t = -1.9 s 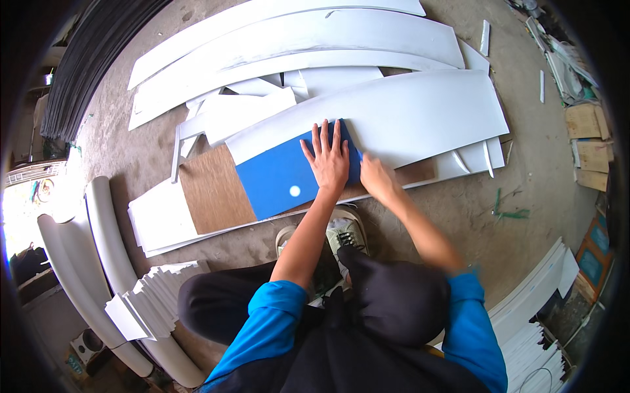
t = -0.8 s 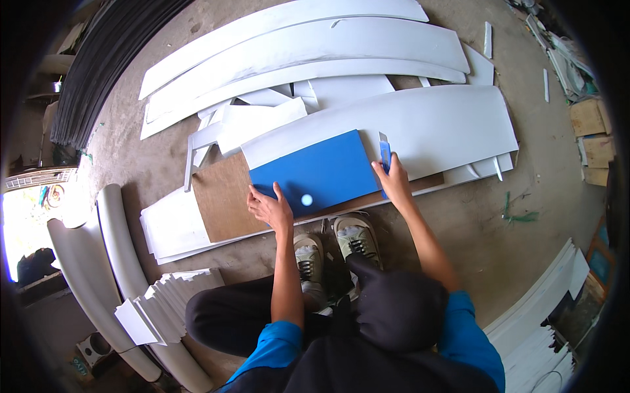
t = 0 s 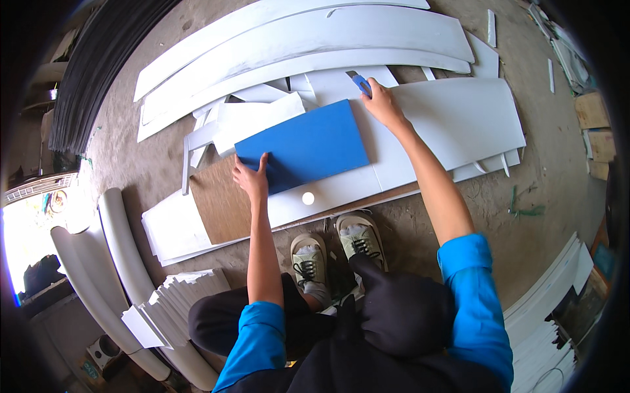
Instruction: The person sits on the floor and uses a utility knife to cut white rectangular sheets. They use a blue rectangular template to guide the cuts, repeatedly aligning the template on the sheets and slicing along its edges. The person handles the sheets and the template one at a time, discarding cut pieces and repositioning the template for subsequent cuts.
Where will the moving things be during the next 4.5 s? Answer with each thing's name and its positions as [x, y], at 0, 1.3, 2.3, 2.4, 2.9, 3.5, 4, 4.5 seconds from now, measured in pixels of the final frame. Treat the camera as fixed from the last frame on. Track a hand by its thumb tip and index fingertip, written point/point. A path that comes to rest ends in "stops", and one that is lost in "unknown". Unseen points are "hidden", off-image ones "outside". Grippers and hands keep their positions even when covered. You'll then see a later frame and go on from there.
blue rectangular template: [303, 146] [308, 164] stops
blue utility knife: [363, 86] [394, 168] [369, 136] [365, 135] [367, 149] [364, 129] [376, 176] [368, 132]
white rectangular sheet piece: [315, 192] [320, 213] [312, 210] stops
long white sheet: [448, 126] [450, 149] stops
left hand: [267, 155]/[234, 157] [265, 177]/[240, 181] [346, 125]/[340, 123] stops
right hand: [362, 96]/[368, 90] [379, 177]/[391, 170] [369, 144]/[377, 138] [367, 144]/[375, 137] [373, 163]/[375, 150] [370, 141]/[373, 136] [382, 190]/[383, 183] [369, 142]/[376, 139]

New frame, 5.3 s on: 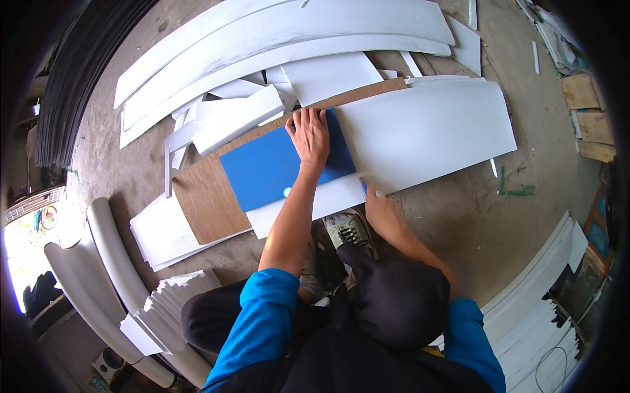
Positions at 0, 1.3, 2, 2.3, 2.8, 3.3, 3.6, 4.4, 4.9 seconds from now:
blue rectangular template: [286, 161] [280, 160] [280, 159] [282, 158] [281, 158] [282, 162] [272, 145] [235, 142] [253, 155]
blue utility knife: [365, 188] [327, 102] [347, 150] [366, 183] [371, 196] [382, 200] [398, 186] [358, 124] [362, 125]
white rectangular sheet piece: [295, 204] [305, 194] [299, 199] [299, 199] [300, 198] [305, 202] [298, 198] [208, 131] [205, 146]
long white sheet: [431, 131] [417, 103] [418, 111] [418, 111] [421, 114] [420, 114] [408, 91] [370, 41] [364, 46]
left hand: [322, 113]/[317, 113] [304, 105]/[300, 107] [306, 106]/[300, 107] [308, 104]/[302, 107] [309, 105]/[302, 108] [317, 103]/[304, 114] [283, 73]/[282, 84] [307, 117]/[286, 98] [289, 110]/[281, 91]
right hand: [371, 200]/[373, 194] [331, 110]/[339, 108] [352, 158]/[356, 152] [373, 196]/[375, 190] [374, 209]/[379, 201] [389, 208]/[395, 203] [408, 188]/[413, 183] [348, 120]/[348, 116] [360, 136]/[356, 124]

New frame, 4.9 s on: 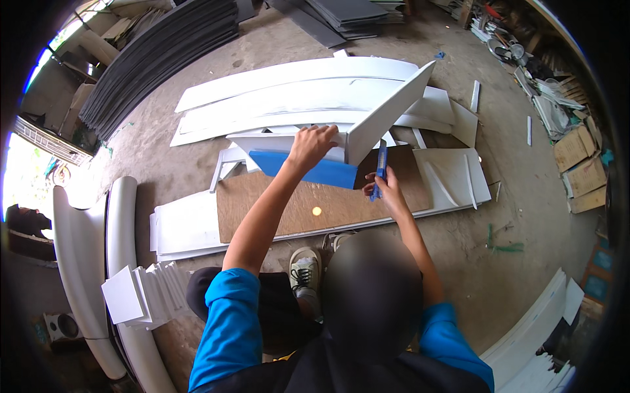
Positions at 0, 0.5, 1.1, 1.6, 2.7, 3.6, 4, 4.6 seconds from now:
blue rectangular template: [303, 170] [307, 207] stops
blue utility knife: [380, 167] [381, 163] [373, 163] [372, 167] [362, 161] [368, 195] [365, 178] [357, 171]
white rectangular sheet piece: [281, 145] [294, 152] [297, 152] [300, 154] [303, 155] [306, 142] stops
long white sheet: [389, 113] [396, 113] [399, 113] [401, 113] [404, 114] [395, 115] stops
left hand: [337, 144]/[335, 130] [345, 144]/[344, 132] [347, 147]/[346, 135] [348, 148]/[346, 138] [346, 147]/[343, 138] [351, 138]/[353, 132] stops
right hand: [378, 174]/[376, 167] [383, 175]/[388, 176] [375, 176]/[381, 175] [374, 179]/[379, 178] [366, 173]/[370, 171] [371, 205]/[376, 205] [367, 188]/[373, 186] [360, 181]/[364, 180]

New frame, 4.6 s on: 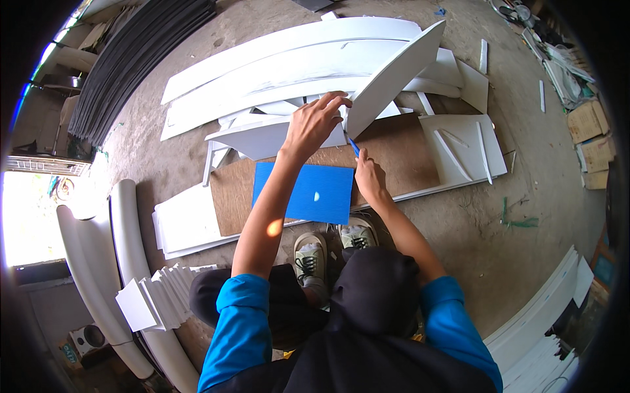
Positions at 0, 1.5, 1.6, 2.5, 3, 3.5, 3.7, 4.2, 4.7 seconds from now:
blue rectangular template: [303, 193] [303, 193] [303, 193] [304, 191] [289, 190] [184, 159] [241, 162] [269, 163] [285, 183]
blue utility knife: [354, 147] [374, 63] [364, 32] [421, 111] [404, 125] [351, 155] [382, 155] [372, 160] [372, 160]
white rectangular sheet piece: [276, 139] [253, 121] [221, 169] [286, 132] [287, 132] [248, 196] stops
long white sheet: [392, 79] [364, 82] stops
left hand: [340, 118]/[343, 104] [205, 87]/[202, 73] [203, 93]/[196, 79] [287, 201]/[255, 190] [258, 198]/[249, 194] [175, 206]/[176, 201] [216, 194]/[216, 187] [234, 189]/[228, 181] [244, 207]/[240, 203]
right hand: [359, 158]/[363, 157] [368, 67]/[366, 73] [350, 40]/[355, 43] [408, 100]/[418, 103] [397, 111]/[404, 115] [345, 157]/[351, 156] [383, 156]/[393, 147] [329, 117]/[325, 114] [344, 161]/[346, 139]

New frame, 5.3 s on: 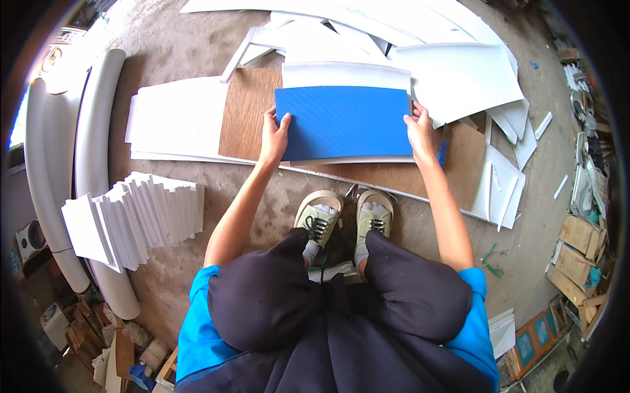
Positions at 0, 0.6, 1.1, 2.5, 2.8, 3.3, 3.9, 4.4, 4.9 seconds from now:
white rectangular sheet piece: [345, 81] [357, 77] [362, 104] [380, 129] [383, 123] [384, 95] stops
left hand: [288, 113]/[278, 106] [281, 114]/[274, 100] [288, 114]/[265, 96] [313, 103]/[297, 79] [314, 110]/[294, 90] [321, 140]/[297, 111] [335, 82]/[321, 55] [350, 81]/[338, 64] [352, 196]/[357, 147]
right hand: [403, 115]/[416, 103] [405, 112]/[421, 104] [410, 128]/[430, 115] [423, 130]/[436, 116] [400, 125]/[401, 107] [372, 126]/[385, 104] [367, 138]/[383, 102] [363, 142]/[377, 103] [362, 133]/[376, 96]

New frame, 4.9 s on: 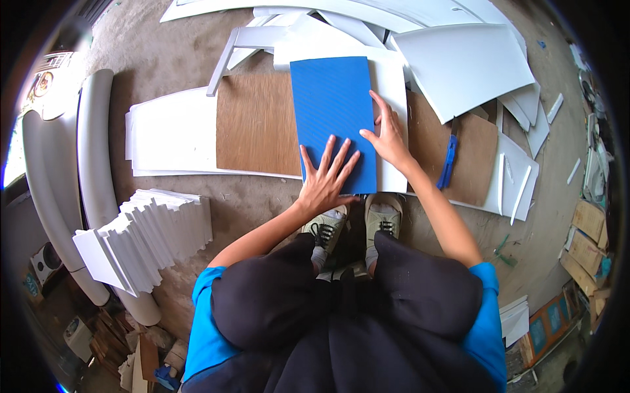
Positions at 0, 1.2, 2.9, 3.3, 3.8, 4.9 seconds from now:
left hand: [357, 201]/[358, 151] [322, 184]/[303, 160] [316, 183]/[303, 156] [316, 182]/[303, 157] [329, 195]/[326, 153] [355, 190]/[356, 144]
right hand: [363, 133]/[374, 93] [371, 131]/[378, 94] [373, 140]/[385, 100] [372, 139]/[385, 101] [369, 135]/[379, 98] [360, 137]/[374, 100]

